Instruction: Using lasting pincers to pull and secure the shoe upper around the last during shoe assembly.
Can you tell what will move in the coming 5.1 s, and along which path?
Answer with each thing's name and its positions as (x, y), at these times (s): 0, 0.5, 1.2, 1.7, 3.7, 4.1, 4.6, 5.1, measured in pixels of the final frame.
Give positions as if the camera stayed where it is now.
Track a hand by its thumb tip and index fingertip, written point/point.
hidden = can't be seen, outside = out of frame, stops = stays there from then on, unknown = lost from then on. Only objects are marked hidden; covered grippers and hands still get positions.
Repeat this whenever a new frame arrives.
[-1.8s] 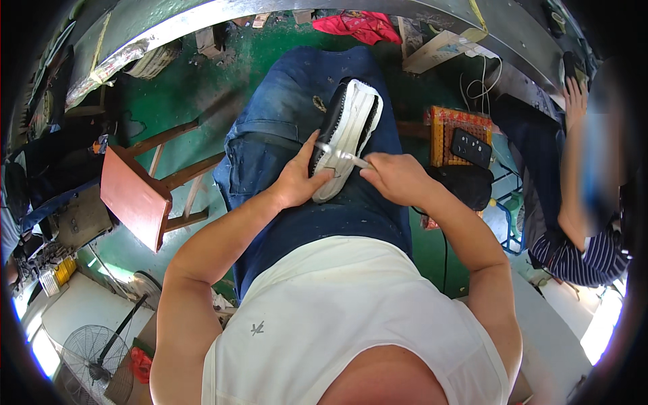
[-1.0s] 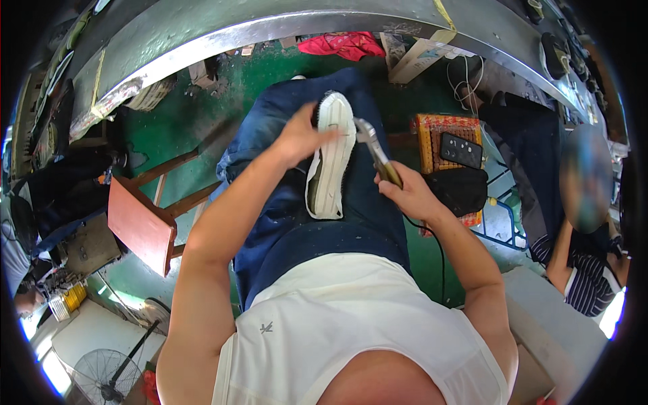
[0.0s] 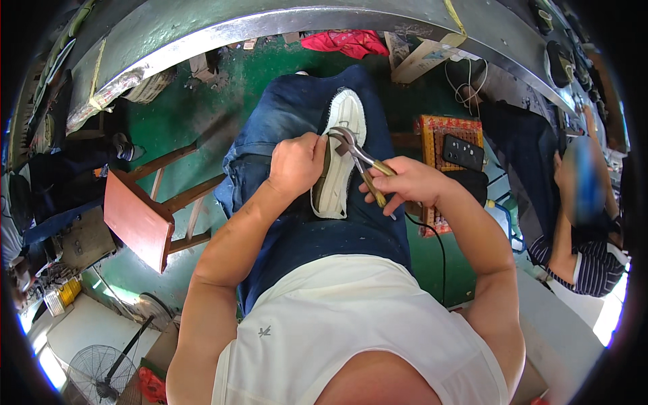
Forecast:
metal lasting pincers: (362, 160) (370, 149) (355, 150) (366, 150) (370, 210) (381, 187) (395, 165) (377, 174)
black shoe on last: (337, 154) (342, 155) (335, 154) (333, 156) (342, 154) (340, 152) (329, 121) (294, 21)
left hand: (324, 139)/(315, 149) (329, 138)/(320, 144) (326, 129)/(322, 123) (333, 128)/(320, 123) (340, 167)/(313, 130) (333, 188)/(304, 148) (315, 157)/(311, 120) (248, 7)/(310, 1)
right hand: (371, 181)/(367, 184) (386, 171)/(395, 177) (360, 172)/(371, 173) (376, 168)/(373, 179) (386, 229)/(389, 231) (394, 204)/(395, 211) (394, 175)/(390, 188) (380, 191)/(390, 187)

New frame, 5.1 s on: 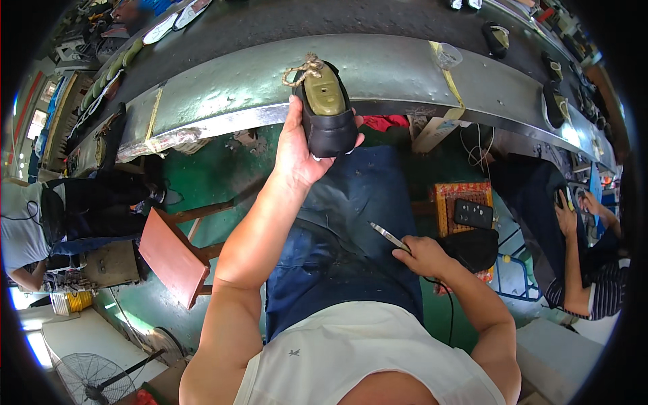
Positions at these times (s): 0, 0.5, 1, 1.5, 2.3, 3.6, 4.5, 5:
metal lasting pincers: (393, 239) (478, 82) (489, 81) (495, 96) (492, 96) (378, 216) (374, 225) (407, 232)
black shoe on last: (326, 106) (330, 58) (348, 24) (353, 30) (353, 30) hidden hidden hidden
black shoe on last: outside outside outside outside outside (349, 221) (343, 215) (360, 235)
left hand: (292, 99)/(338, 95) (304, 37)/(343, 41) (352, 13)/(336, 14) outside outside (348, 186)/(347, 165) (340, 182)/(337, 164) (361, 260)/(359, 230)
right hand: (395, 254)/(405, 250) (474, 98)/(486, 88) (491, 91)/(503, 89) (495, 107)/(504, 100) (492, 106)/(502, 100) (376, 239)/(371, 237) (384, 241)/(384, 230) (373, 231)/(379, 216)

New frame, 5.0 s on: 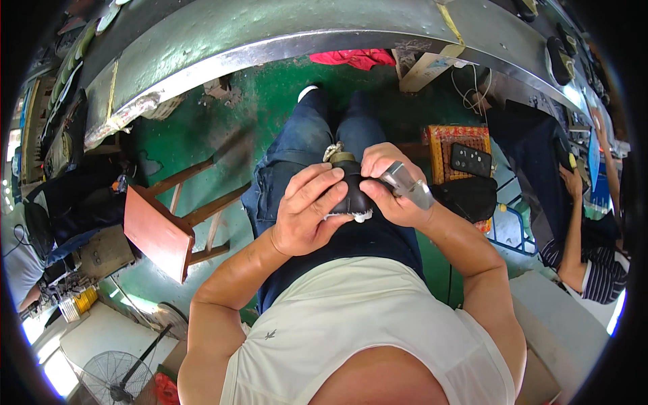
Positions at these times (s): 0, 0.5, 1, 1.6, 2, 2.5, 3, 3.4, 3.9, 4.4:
metal lasting pincers: (405, 184) (360, 129) (376, 165) (383, 185) (362, 181) (365, 156) (367, 143) (361, 145) (405, 151) (353, 128)
black shoe on last: (347, 188) (341, 184) (342, 166) (350, 171) (352, 168) (345, 164) (349, 163) (344, 167) (342, 156) (322, 172)
left hand: (351, 217)/(346, 184) (353, 208)/(333, 176) (325, 158)/(328, 153) (342, 201)/(330, 162) (319, 159)/(332, 157) (327, 164)/(324, 142) (346, 175)/(347, 142) (333, 182)/(314, 159) (313, 197)/(313, 144) (275, 195)/(290, 158)
right hand: (364, 184)/(370, 167) (347, 159)/(346, 146) (352, 176)/(354, 168) (398, 206)/(393, 191) (382, 198)/(386, 189) (378, 173)/(382, 162) (374, 152)/(383, 151) (369, 162)/(383, 163) (401, 176)/(405, 169) (378, 130)/(361, 107)

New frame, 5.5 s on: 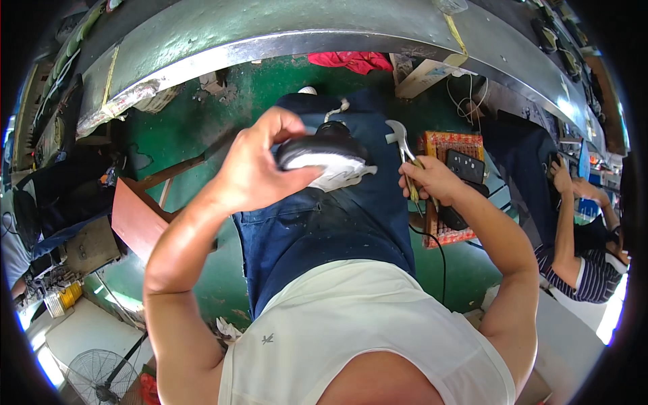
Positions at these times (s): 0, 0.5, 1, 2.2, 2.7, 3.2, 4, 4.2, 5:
metal lasting pincers: (407, 157) (399, 176) (376, 173) (360, 169) (388, 142) (378, 146) (355, 187) (367, 200) (364, 225)
black shoe on last: (324, 157) (340, 171) (351, 174) (340, 168) stops
left hand: (308, 170)/(300, 132) (338, 166)/(333, 153) (339, 164)/(329, 175) (341, 140)/(337, 140) (353, 142)/(341, 141) (353, 148)/(326, 138) (347, 150)/(333, 144) (349, 170)/(332, 142) (344, 179)/(323, 140)
right hand: (402, 168)/(402, 176) (404, 203)/(398, 195) (387, 187)/(382, 193) (359, 182)/(357, 192) (394, 158)/(391, 168) (381, 163)/(390, 174) (372, 199)/(376, 188) (378, 214)/(382, 207) (387, 234)/(388, 224)

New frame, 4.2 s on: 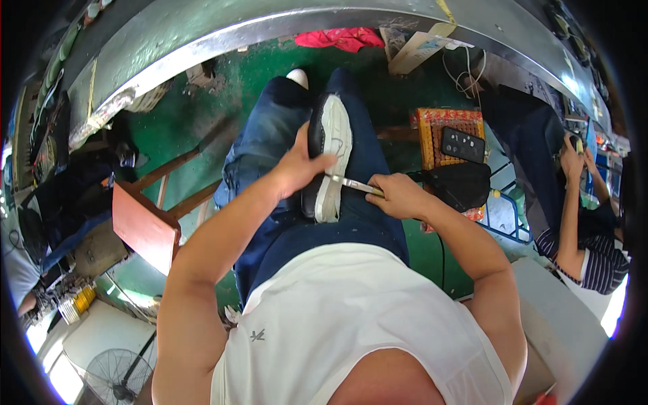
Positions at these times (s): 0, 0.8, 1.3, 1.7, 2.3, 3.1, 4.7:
metal lasting pincers: (356, 185) (353, 212) (349, 202) (360, 203) (384, 160) (418, 106) (366, 159)
left hand: (334, 156)/(316, 126) (330, 165)/(306, 126) (334, 164)/(310, 126) (324, 193)/(300, 151) (318, 173)/(311, 134) (338, 146)/(322, 130) (330, 143)/(325, 119)
right hand: (368, 200)/(373, 192) (379, 221)/(380, 211) (372, 215)/(379, 206) (375, 214)/(387, 208) (386, 188)/(393, 188) (392, 109)/(385, 119) (374, 173)/(361, 181)

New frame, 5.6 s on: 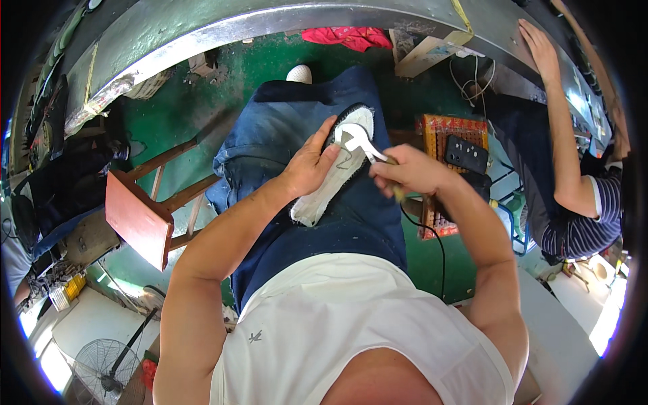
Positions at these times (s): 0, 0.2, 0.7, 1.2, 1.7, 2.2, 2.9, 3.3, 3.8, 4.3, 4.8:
metal lasting pincers: (373, 154) (371, 140) (382, 164) (396, 131) (392, 120) (516, 20) (514, 31) (519, 43) (535, 67) (519, 44) (499, 15)
black shoe on last: (332, 166) (331, 166) (342, 169) (340, 168) (335, 164) outside outside stops
brown shoe with white insole: hidden hidden hidden hidden hidden outside outside outside outside outside (158, 21)
brown shoe with white insole: hidden hidden hidden hidden hidden outside outside outside hidden outside (122, 30)
left hand: (335, 147)/(331, 118) (334, 149)/(332, 118) (354, 149)/(344, 123) (357, 145)/(344, 134) (355, 154)/(337, 131) outside outside unknown
right hand: (375, 166)/(378, 171) (381, 153)/(391, 147) (390, 177)/(401, 175) (391, 153)/(396, 162) (397, 135)/(403, 147) (514, 25)/(523, 32) (517, 36)/(527, 41) (520, 47)/(528, 50) (537, 72)/(543, 72) (523, 51)/(531, 53) (502, 25)/(516, 34)

